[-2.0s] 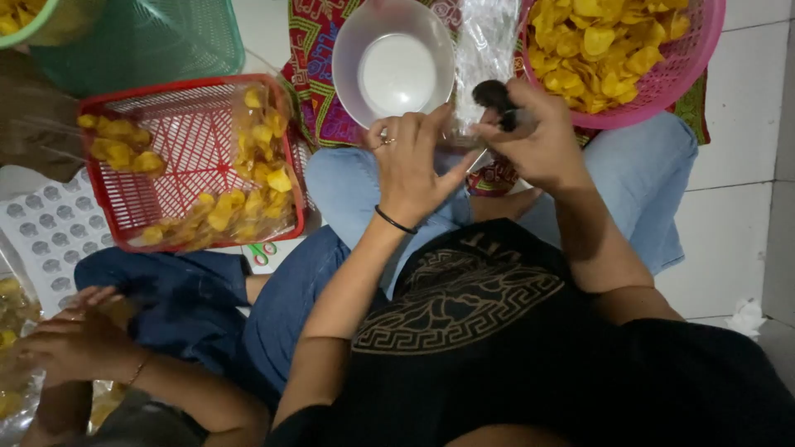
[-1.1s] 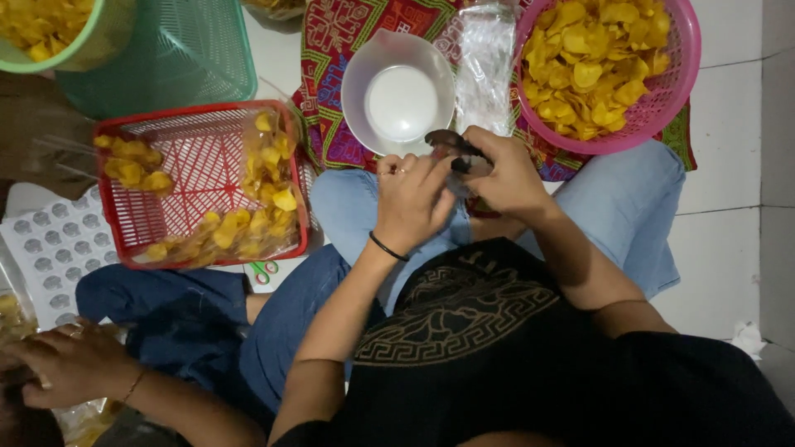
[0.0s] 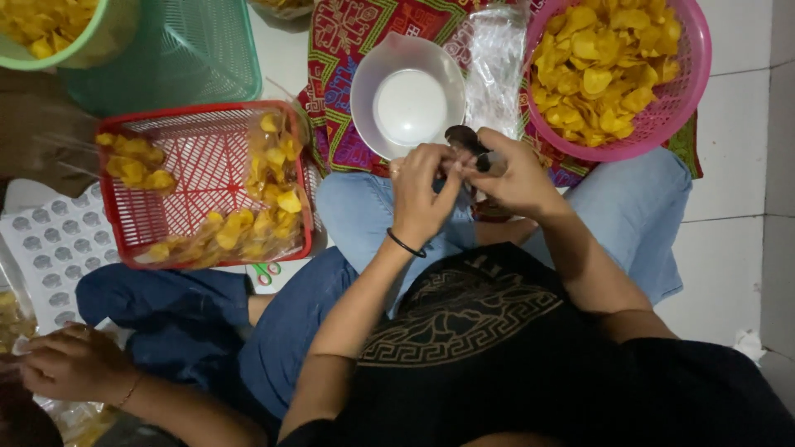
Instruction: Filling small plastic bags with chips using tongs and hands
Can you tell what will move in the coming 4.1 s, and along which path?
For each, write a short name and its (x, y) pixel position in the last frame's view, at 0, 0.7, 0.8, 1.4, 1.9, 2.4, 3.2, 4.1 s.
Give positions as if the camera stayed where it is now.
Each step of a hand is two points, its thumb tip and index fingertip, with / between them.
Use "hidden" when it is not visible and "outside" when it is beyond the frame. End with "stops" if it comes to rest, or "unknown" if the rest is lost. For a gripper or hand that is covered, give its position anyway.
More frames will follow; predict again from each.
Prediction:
metal tongs: (476, 150) (477, 147) (481, 149) (484, 163) (480, 169) (475, 140) (511, 123) (498, 121)
small clear plastic bag: (457, 186) (468, 191) (466, 192) (439, 187) (442, 193) (449, 174) (464, 154) (454, 154)
left hand: (462, 167)/(456, 158) (460, 195)/(465, 192) (458, 192)/(456, 188) (422, 166)/(421, 164) (420, 188)/(421, 185) (466, 203)/(437, 190) (472, 172)/(455, 159) (464, 158)/(440, 122)
right hand: (462, 178)/(467, 162) (480, 172)/(474, 142) (475, 171)/(476, 152) (483, 180)/(477, 163) (468, 189)/(469, 164) (454, 169)/(463, 158) (488, 145)/(484, 139) (466, 158)/(486, 113)

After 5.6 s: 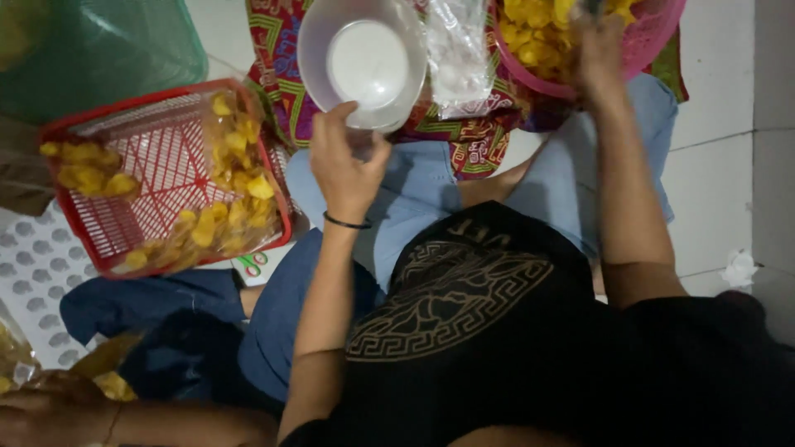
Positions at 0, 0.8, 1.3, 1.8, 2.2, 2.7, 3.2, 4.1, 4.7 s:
metal tongs: (588, 10) (602, 32) (592, 29) (480, 111) (468, 125) (489, 109) (498, 88) (486, 90) (452, 115)
small clear plastic bag: (369, 130) (357, 143) (370, 136) (384, 137) (393, 145) (388, 137) (393, 132) (390, 136) (395, 145)
yellow chip: hidden hidden hidden (404, 115) (394, 131) (412, 116) (411, 78) (415, 91) (398, 131)
left hand: (376, 137)/(354, 103) (368, 145)/(348, 116) (376, 143)/(358, 110) (391, 144)/(369, 110) (398, 148)/(376, 110) (397, 145)/(373, 114) (395, 146)/(372, 113) (396, 148)/(374, 114) (404, 157)/(384, 120)
right hand: (582, 15)/(584, 25) (602, 46)/(605, 52) (598, 53)/(606, 38) (485, 130)/(488, 96) (487, 135)/(478, 104) (512, 124)/(509, 89) (506, 108)/(514, 65) (511, 98)/(521, 65) (498, 108)/(483, 86)

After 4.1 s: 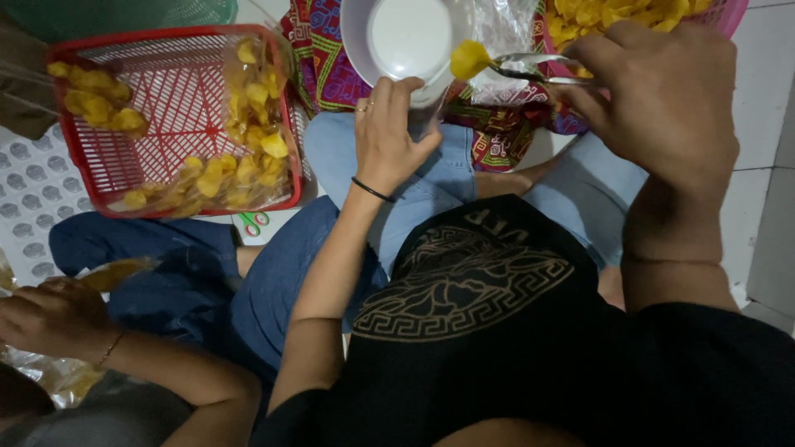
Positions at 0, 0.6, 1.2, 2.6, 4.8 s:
metal tongs: (544, 70) (505, 90) (469, 135) (518, 75) hidden
small clear plastic bag: (430, 107) (434, 116) (457, 139) (438, 120) (407, 96)
yellow chip: (470, 60) (446, 99) hidden (427, 138) (406, 115)
left hand: (433, 121)/(419, 80) (440, 131)/(428, 88) (455, 145)/(455, 118) (456, 126)/(433, 67) (433, 112)/(409, 79)
right hand: (568, 81)/(588, 46) (554, 89)/(545, 63) (484, 155)/(488, 118) (467, 113)/(478, 54) (660, 5)/outside

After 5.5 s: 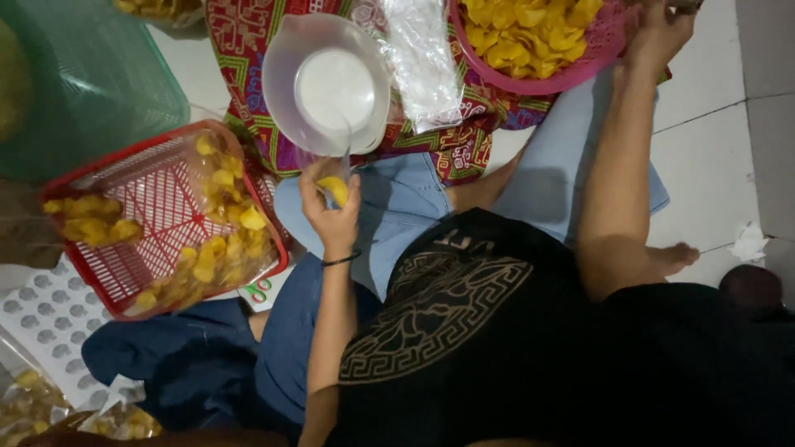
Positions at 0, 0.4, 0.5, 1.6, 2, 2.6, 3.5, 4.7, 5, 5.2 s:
metal tongs: hidden hidden hidden hidden hidden hidden (468, 101) (430, 146) (423, 160) (428, 160)
small clear plastic bag: (330, 174) (329, 168) (330, 170) (326, 177) (325, 179) (338, 163) (360, 166) (378, 161) (383, 161) (392, 165)
yellow chip: (333, 189) (332, 187) (333, 189) (330, 196) (330, 197) (335, 185) (350, 179) (366, 182) (372, 180) (369, 188)
left hand: (356, 178)/(325, 161) (357, 175)/(324, 158) (357, 175)/(326, 159) (353, 184)/(324, 168) (354, 185)/(324, 169) (354, 171)/(322, 158) (365, 166)/(334, 146) (390, 166)/(357, 132) (395, 168)/(366, 135) (398, 170)/(373, 146)

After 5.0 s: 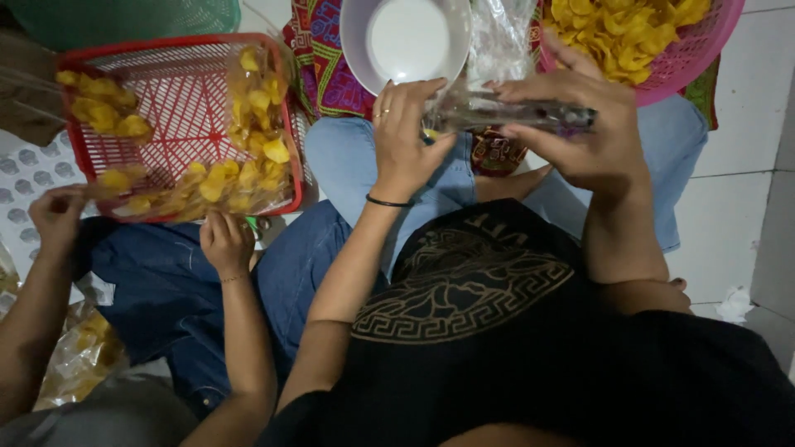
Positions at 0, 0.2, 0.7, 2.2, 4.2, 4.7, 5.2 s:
metal tongs: (512, 115) (517, 117) (602, 87) (588, 80) hidden hidden hidden
small clear plastic bag: (447, 117) (458, 122) (497, 73) (488, 78) (383, 124) (379, 127) (404, 124)
left hand: (454, 129)/(442, 83) (461, 130)/(447, 96) (452, 134)/(415, 83) (436, 119)/(406, 87) (416, 136)/(387, 112) (416, 137)/(383, 115) (412, 125)/(382, 101)
right hand: (497, 136)/(508, 99) (509, 145)/(516, 99) (585, 90)/(609, 52) (569, 99)/(590, 66) unknown

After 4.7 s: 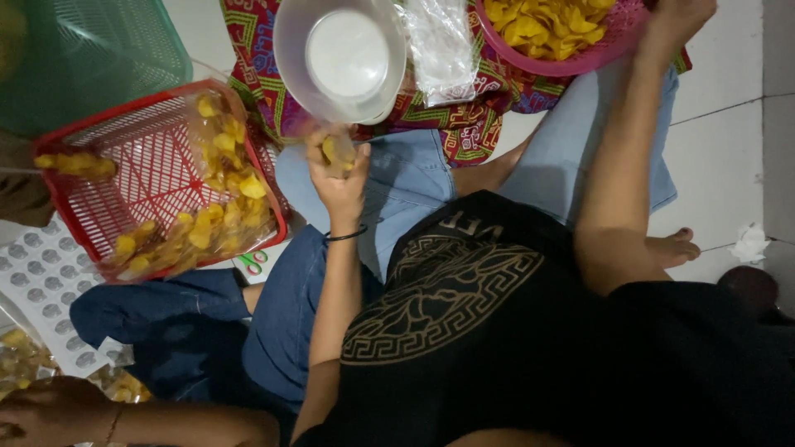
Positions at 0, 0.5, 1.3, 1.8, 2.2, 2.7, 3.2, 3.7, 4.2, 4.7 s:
metal tongs: hidden hidden (517, 38) (471, 66) (460, 75) (500, 76) (589, 51) (603, 5) outside (565, 14)
small clear plastic bag: (330, 144) (353, 136) (356, 125) (370, 127) (370, 131) (375, 137) (336, 142) (314, 144) (278, 146) (270, 151)
yellow chip: hidden hidden (410, 100) (376, 130) (372, 137) (385, 138) hidden hidden hidden hidden
left hand: (369, 146)/(332, 132) (363, 135)/(326, 119) (365, 125)/(320, 105) (380, 137)/(339, 100) (385, 142)/(341, 104) (396, 145)/(356, 112) (380, 159)/(343, 97) (362, 156)/(336, 105) (322, 147)/(297, 108) (310, 145)/(283, 115)

